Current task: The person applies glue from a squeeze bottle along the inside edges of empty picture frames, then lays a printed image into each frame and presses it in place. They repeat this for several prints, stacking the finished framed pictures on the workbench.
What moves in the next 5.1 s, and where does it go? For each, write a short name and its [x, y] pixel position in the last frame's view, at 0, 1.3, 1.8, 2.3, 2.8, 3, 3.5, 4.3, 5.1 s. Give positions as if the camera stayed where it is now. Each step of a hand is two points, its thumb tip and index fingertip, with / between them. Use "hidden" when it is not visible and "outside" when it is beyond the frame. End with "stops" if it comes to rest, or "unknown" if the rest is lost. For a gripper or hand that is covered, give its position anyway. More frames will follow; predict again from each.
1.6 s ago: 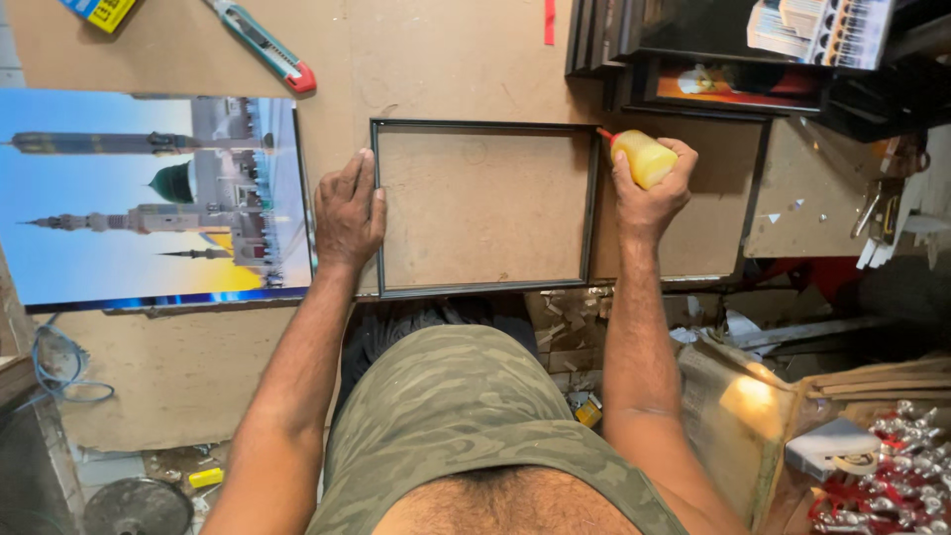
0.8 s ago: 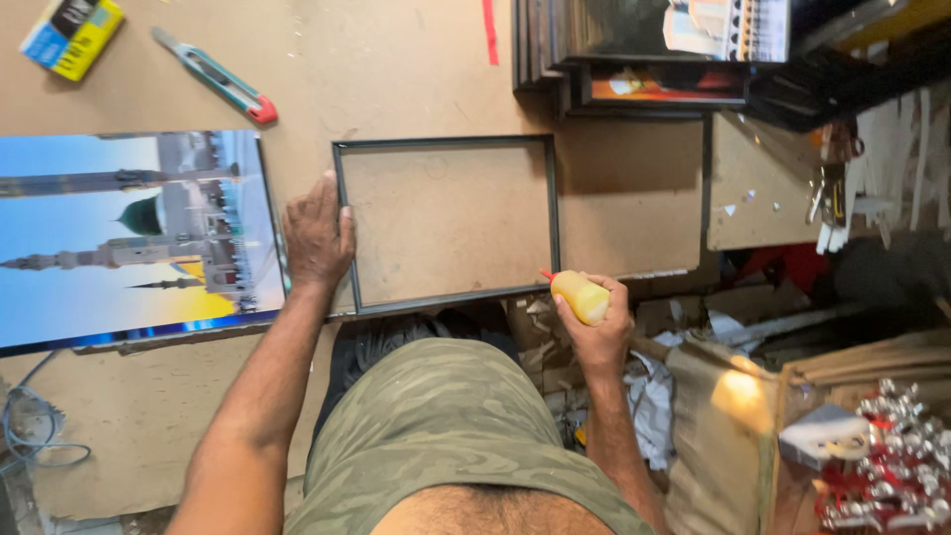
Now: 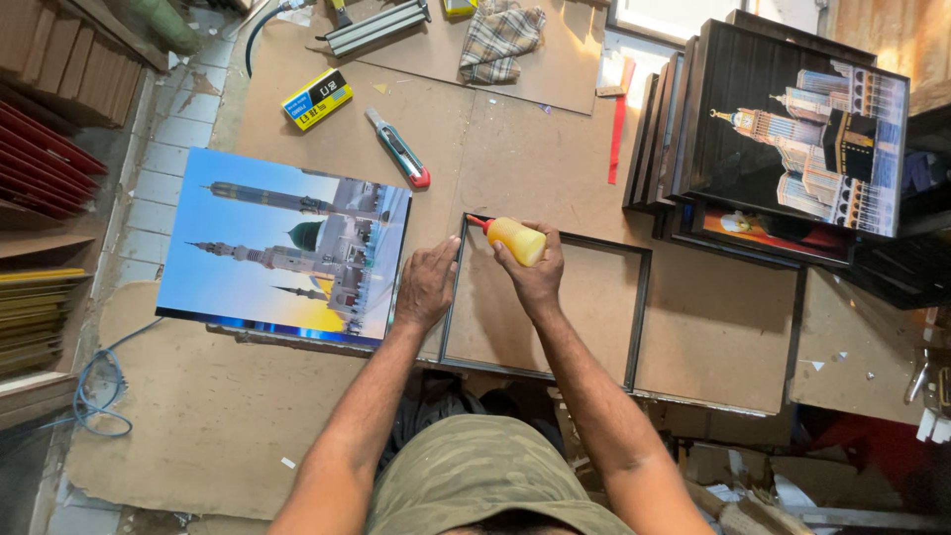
yellow glue bottle with red nozzle: [514, 239] [671, 403] [726, 353] [717, 351] stops
mosque print with green dome: [288, 244] [288, 244] [288, 244] [288, 244] [285, 247] [288, 244] [288, 245] [300, 251] [557, 319]
left hand: [453, 267]/[456, 239] [485, 288]/[486, 256] [474, 409]/[451, 389] [314, 410]/[296, 405] [155, 296]/[121, 276] [165, 302]/[129, 280] [176, 306]/[136, 286] [149, 295]/[155, 266] [467, 377]/[464, 342]
right hand: [496, 242]/[522, 224] [685, 444]/[705, 416] [748, 404]/[795, 372] [706, 372]/[796, 369] [413, 353]/[429, 329] [335, 352]/[354, 330] [323, 337]/[352, 345] [374, 336]/[389, 303] [658, 395]/[672, 367]

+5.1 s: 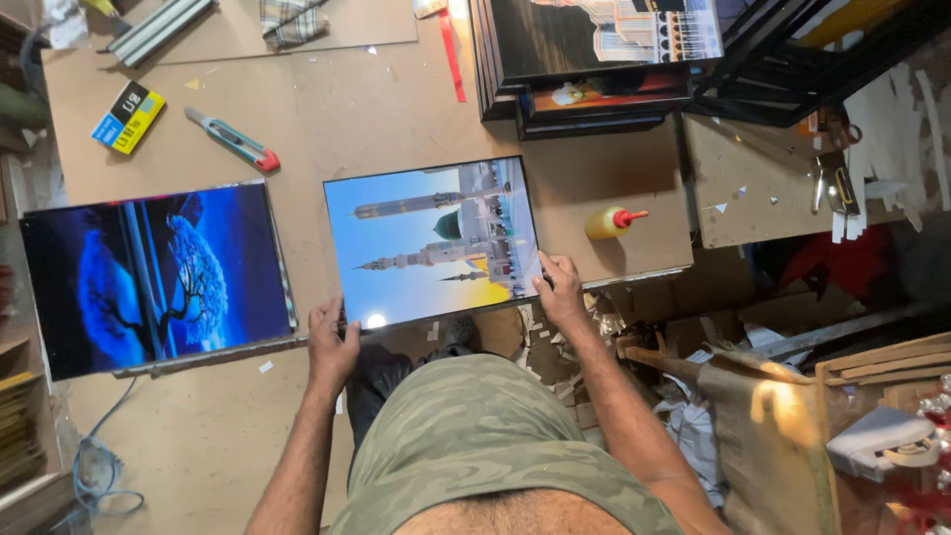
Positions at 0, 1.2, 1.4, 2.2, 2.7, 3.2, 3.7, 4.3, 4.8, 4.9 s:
black picture frame: [432, 242] [433, 241] [419, 232] [398, 247] [571, 30] outside [615, 34] stops
mosque print with green dome: [432, 242] [433, 241] [418, 232] [397, 247] [572, 30] outside [615, 34] stops
black picture frame: hidden hidden hidden hidden hidden hidden hidden outside [879, 44] [762, 46]
left hand: [357, 325]/[343, 294] [348, 303]/[332, 287] [329, 271]/[288, 249] [357, 368]/[355, 346] [499, 153]/[490, 122] [558, 80]/[553, 46] [568, 80]/[540, 52] [507, 165]/[492, 154] [480, 185]/[471, 165] [465, 191]/[457, 157]
right hand: [532, 275]/[535, 244] [522, 293]/[528, 282] [487, 324]/[496, 324] [496, 317]/[490, 299] [699, 134]/[691, 112] [729, 63]/[723, 45] [800, 26]/[823, 17] outside/[831, 2] [787, 98]/[807, 68] [672, 170]/[680, 137]

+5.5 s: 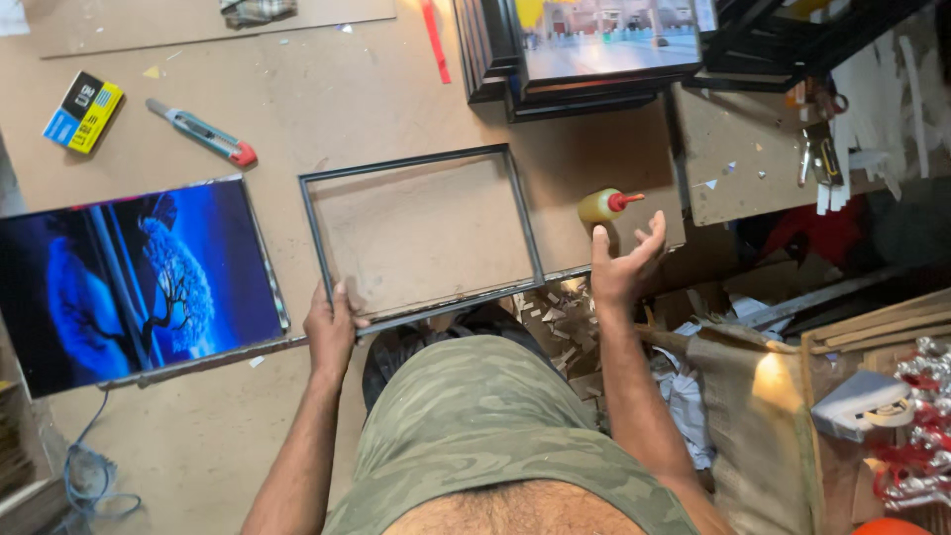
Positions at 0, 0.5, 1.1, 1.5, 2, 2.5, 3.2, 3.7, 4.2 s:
yellow glue bottle with red nozzle: [600, 207] [593, 195] [444, 178] [359, 179] [402, 171] [538, 153] [558, 299] [406, 203] [365, 186]
left hand: [341, 284]/[337, 273] [361, 277]/[334, 259] [319, 226]/[294, 200] [305, 226]/[280, 193] [309, 227]/[286, 191] [326, 222]/[310, 187] [336, 229]/[320, 194] [310, 225]/[300, 196] [305, 225]/[294, 196]
right hand: [600, 226]/[660, 209] [567, 201]/[598, 171] [411, 181]/[429, 161] [302, 187]/[318, 151] [350, 170]/[366, 141] [513, 149]/[533, 122] [540, 296]/[559, 269] [373, 205]/[398, 180] [321, 190]/[344, 163]

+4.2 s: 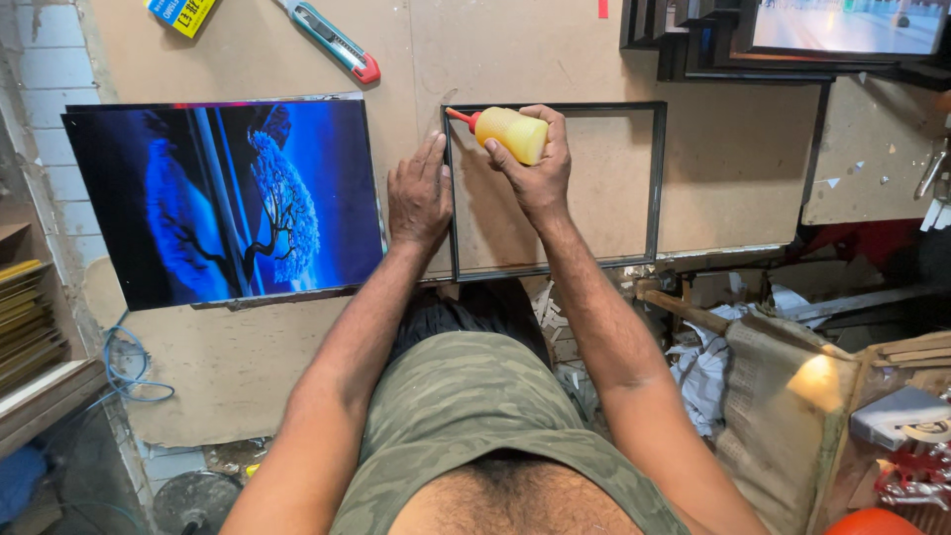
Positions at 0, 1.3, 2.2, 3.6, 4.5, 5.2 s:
yellow glue bottle with red nozzle: [508, 134] [708, 267] [735, 187] stops
blue tree print: [230, 202] [230, 202] [230, 202] [218, 213] [552, 207] [578, 193]
left hand: [445, 171]/[440, 136] [487, 172]/[485, 137] [236, 305]/[196, 306] [58, 337]/[33, 297] [452, 303]/[441, 256] [483, 274]/[471, 231]
right hand: [491, 140]/[522, 112] [724, 288]/[750, 259] [729, 208]/[829, 208] [363, 273]/[372, 249] [658, 271]/[667, 248] [682, 253]/[689, 222]

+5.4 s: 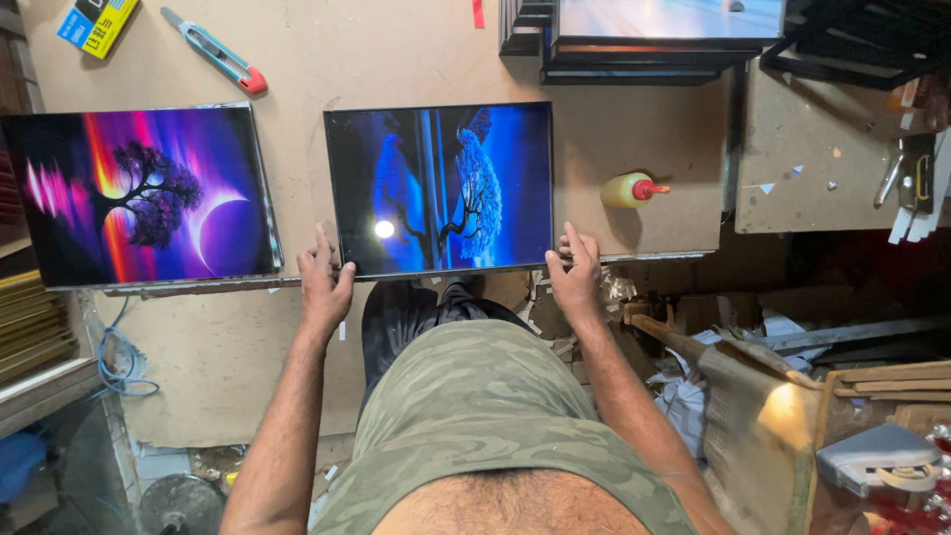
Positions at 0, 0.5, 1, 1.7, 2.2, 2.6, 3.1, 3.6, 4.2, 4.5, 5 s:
yellow glue bottle with red nozzle: [626, 190] [626, 190] [626, 190] [626, 190] [626, 190] [626, 190] [626, 190] [626, 190] [590, 196] [485, 176] [350, 130]
black picture frame: [441, 190] [443, 190] [426, 201] outside outside stops
blue tree print: [441, 190] [442, 189] [425, 201] outside outside stops
black picture frame: hidden hidden hidden hidden hidden outside outside [390, 186] [416, 185] stops
left hand: [350, 265]/[321, 225] [348, 266]/[335, 234] [297, 257]/[305, 236] outside outside [469, 18]/outside [479, 102]/[461, 6] [297, 221]/[297, 204] [322, 212]/[293, 186] [300, 186]/[279, 156] [289, 186]/[270, 154]
right hand: [549, 252]/[563, 220] [542, 250]/[547, 231] [531, 266]/[532, 249] outside outside outside [664, 156]/[675, 137] [607, 223]/[674, 208] [549, 200]/[581, 172] [441, 173]/[468, 151] [277, 129]/[295, 94]

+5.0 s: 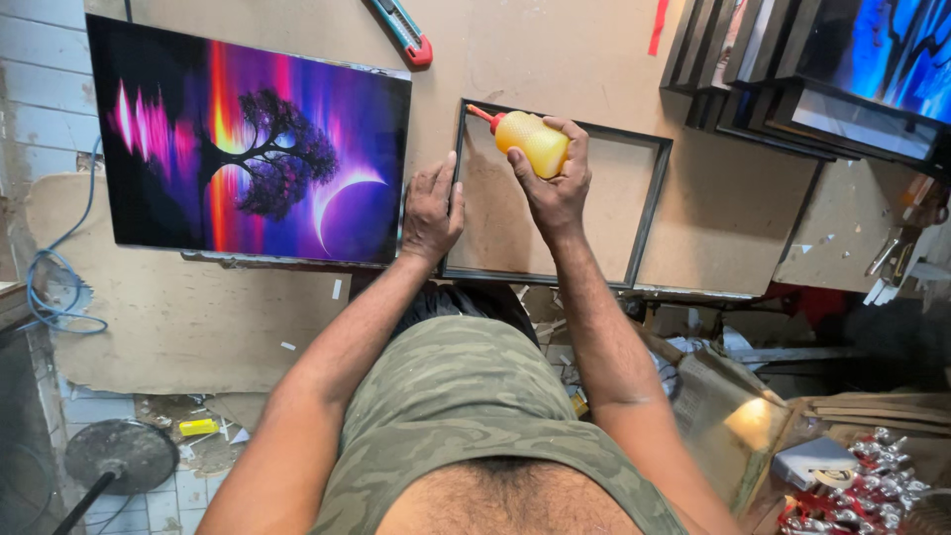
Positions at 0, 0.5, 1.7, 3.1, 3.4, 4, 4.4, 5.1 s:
yellow glue bottle with red nozzle: [529, 143] [512, 140] [684, 179] [525, 146] [510, 179] [540, 280] [665, 299] [733, 250]
left hand: [457, 189]/[451, 154] [457, 188]/[451, 152] [479, 193]/[478, 158] [457, 184]/[458, 147] [454, 182]/[458, 146] [458, 183]/[463, 148] [472, 190]/[478, 157] [421, 259]/[413, 236]
right hand: [513, 150]/[547, 121] [495, 152]/[530, 119] [702, 194]/[744, 177] [517, 155]/[549, 139] [499, 197]/[529, 171] [541, 301]/[560, 271] [677, 319]/[705, 298] [759, 277]/[809, 261]

